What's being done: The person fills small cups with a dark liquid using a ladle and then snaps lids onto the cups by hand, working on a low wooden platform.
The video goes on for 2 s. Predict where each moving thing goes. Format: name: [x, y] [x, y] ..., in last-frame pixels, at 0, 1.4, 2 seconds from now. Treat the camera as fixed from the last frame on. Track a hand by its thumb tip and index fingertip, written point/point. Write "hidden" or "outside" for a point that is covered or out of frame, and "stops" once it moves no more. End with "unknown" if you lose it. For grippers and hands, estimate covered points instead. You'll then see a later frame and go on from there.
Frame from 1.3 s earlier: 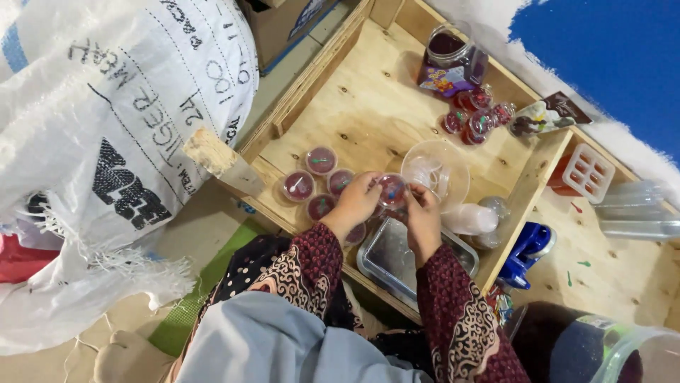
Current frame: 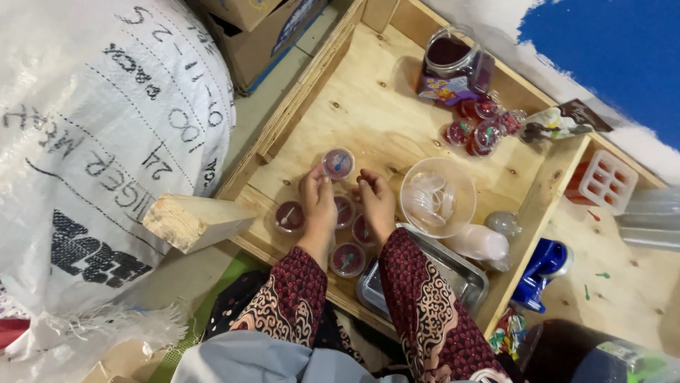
small lidded cup of dark red liquid: [338, 163] [363, 183] [363, 183]
left hand: [326, 180]/[321, 166] [431, 329]/[430, 303] [434, 332]/[433, 301]
right hand: [363, 181]/[364, 171] [485, 316]/[490, 304] [493, 274]/[513, 262]

